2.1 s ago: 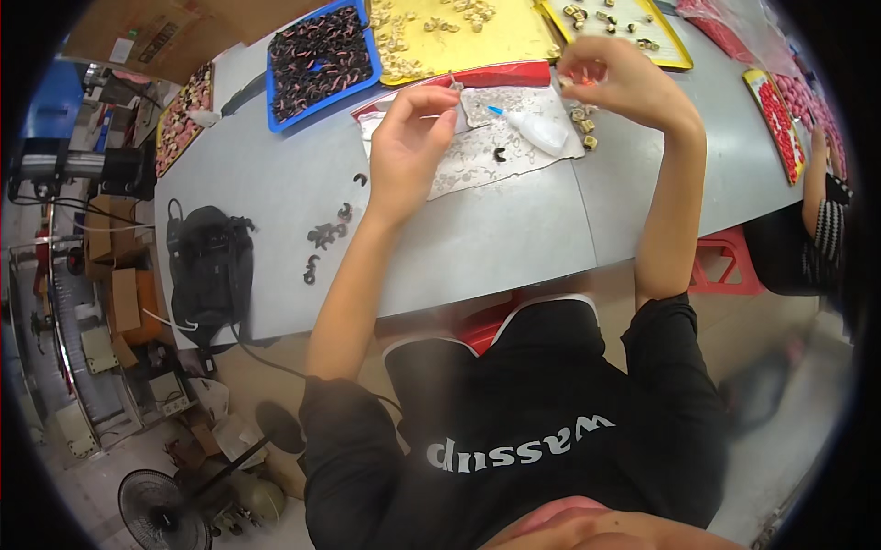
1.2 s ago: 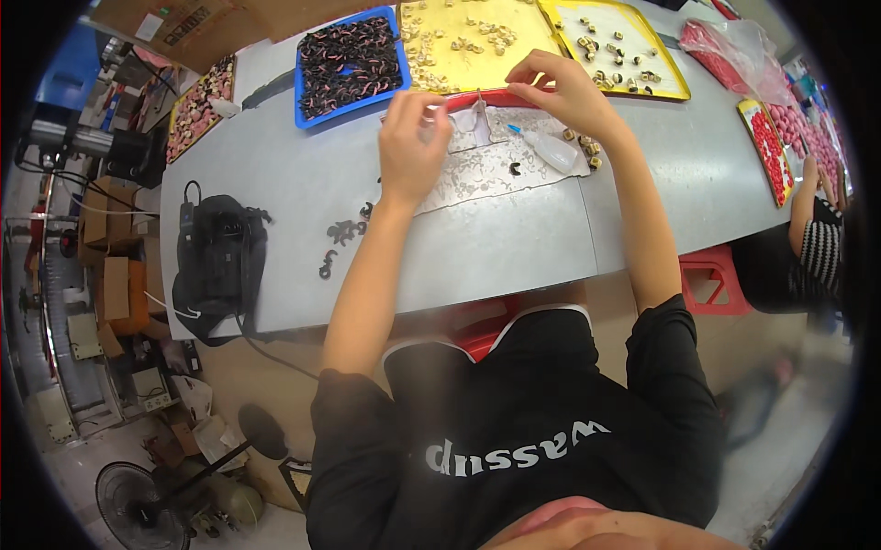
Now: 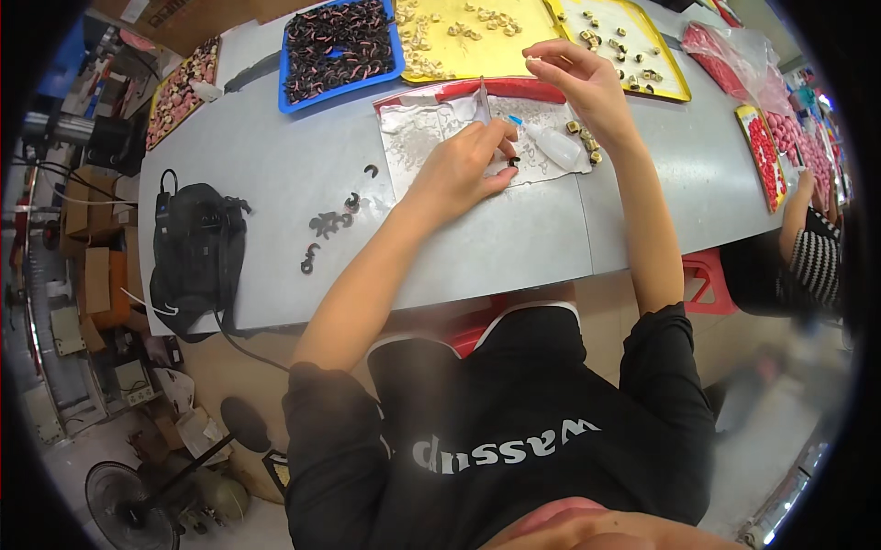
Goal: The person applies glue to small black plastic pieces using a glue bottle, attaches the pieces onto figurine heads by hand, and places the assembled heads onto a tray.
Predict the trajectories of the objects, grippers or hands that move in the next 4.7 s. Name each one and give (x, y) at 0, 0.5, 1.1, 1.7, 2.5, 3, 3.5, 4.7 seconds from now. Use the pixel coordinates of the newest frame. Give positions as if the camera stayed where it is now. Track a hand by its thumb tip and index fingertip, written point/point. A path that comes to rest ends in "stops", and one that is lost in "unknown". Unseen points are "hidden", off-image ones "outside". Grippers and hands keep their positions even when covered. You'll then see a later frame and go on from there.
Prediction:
black C-shaped plastic piece: (513, 161) (488, 117) (490, 122) (496, 145) (487, 137) (491, 133) (493, 128) hidden
cream figurine head: hidden (503, 105) (498, 121) (502, 144) (493, 134) (495, 132) (498, 125) hidden
left hand: (512, 172)/(511, 141) (488, 136)/(439, 99) (494, 139)/(458, 103) (502, 151)/(474, 114) (496, 146)/(464, 105) (498, 139)/(472, 112) (498, 143)/(473, 115) (456, 143)/(440, 116)
right hand: (536, 66)/(528, 53) (514, 106)/(504, 97) (509, 120)/(492, 108) (512, 141)/(501, 110) (504, 132)/(494, 110) (503, 126)/(472, 134) (514, 118)/(474, 143) (470, 137)/(455, 156)

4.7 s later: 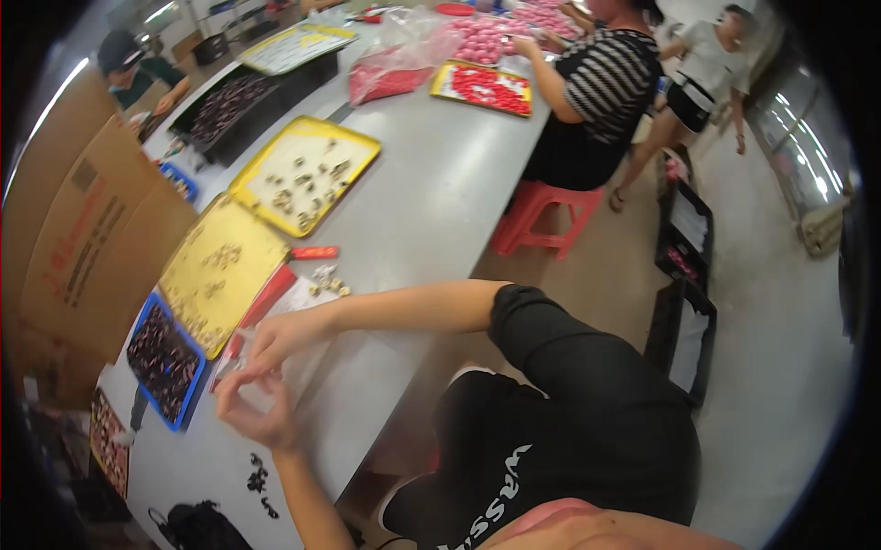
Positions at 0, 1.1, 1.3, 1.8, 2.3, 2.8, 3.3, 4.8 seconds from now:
left hand: (264, 376)/(235, 377) (284, 360)/(245, 364) (286, 360)/(247, 363) (290, 364)/(249, 359) (272, 360)/(249, 343) (280, 353)/(276, 346) (275, 354)/(271, 349) (313, 390)/(305, 403)
right hand: (259, 374)/(267, 389) (271, 364)/(285, 368) (278, 364)/(284, 365) (281, 369)/(294, 367) (300, 210)/(285, 226) (309, 281)/(322, 260) (320, 291)/(326, 276) (299, 320)/(295, 302)

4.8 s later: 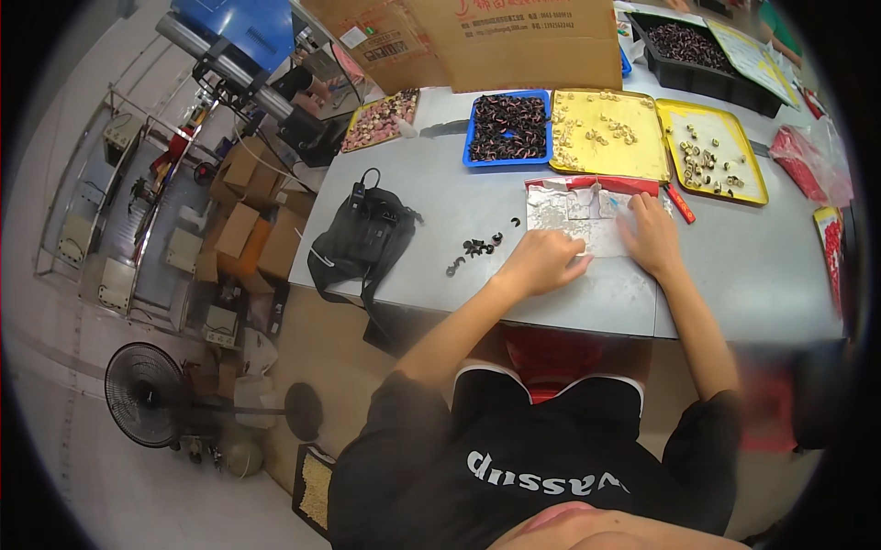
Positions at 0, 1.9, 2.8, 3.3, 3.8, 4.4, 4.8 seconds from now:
left hand: (585, 260)/(569, 259) (511, 525)/(525, 512) (527, 464)/(554, 448) (594, 259)/(597, 247) (590, 265)/(593, 254) stops
right hand: (624, 221)/(635, 209) (644, 189)/(649, 181) (630, 150)/(636, 137) (582, 152)/(590, 106) (631, 108)/(638, 100) (645, 115)/(644, 107) (611, 103)/(613, 99)

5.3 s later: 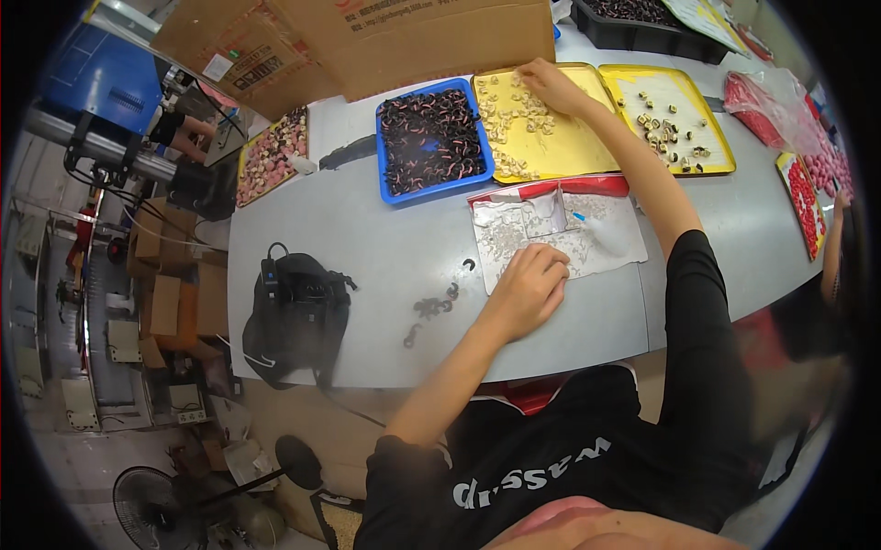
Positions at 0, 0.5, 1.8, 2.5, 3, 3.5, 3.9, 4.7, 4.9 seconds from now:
handful of cream figurine heads: hidden hidden (515, 143) (499, 131) (507, 139) (541, 133) (538, 130) (527, 122) (527, 122)
right hand: (524, 78)/(519, 73) (489, 97)/(485, 92) (508, 158)/(503, 148) (494, 143)/(488, 125) (494, 135)/(499, 128) (524, 118)/(518, 83) (548, 170)/(520, 100) (515, 124)/(513, 116) (516, 123)/(518, 117)

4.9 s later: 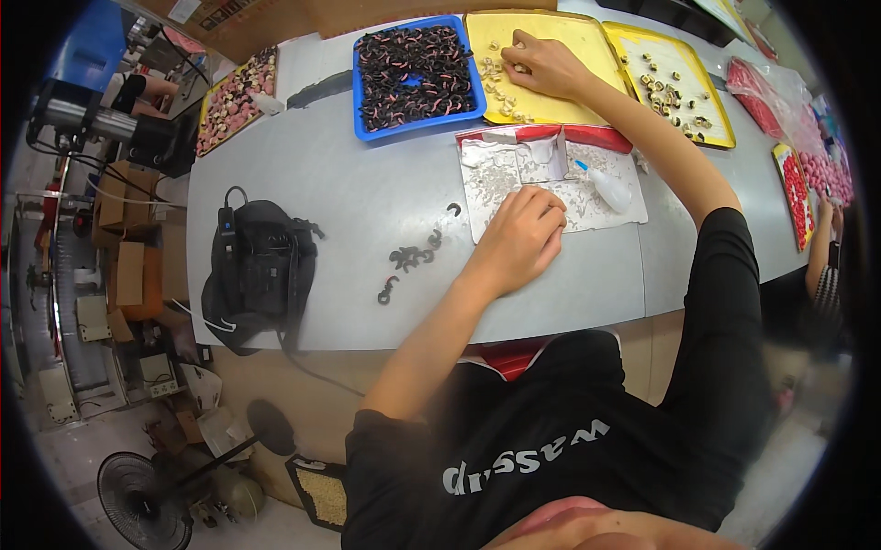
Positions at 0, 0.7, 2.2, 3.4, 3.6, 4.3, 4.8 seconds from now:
handful of cream figurine heads: (520, 67) (562, 22) (672, 173) (678, 182) stops
left hand: (555, 234)/(556, 228) (555, 231)/(555, 225) outside outside outside outside (421, 296)/(414, 280)
right hand: (508, 66)/(511, 61) (545, 23)/(549, 23) (671, 157)/(674, 147) (696, 157)/(693, 150) (698, 156)/(695, 150) (696, 154)/(693, 149) (698, 163)/(696, 161)

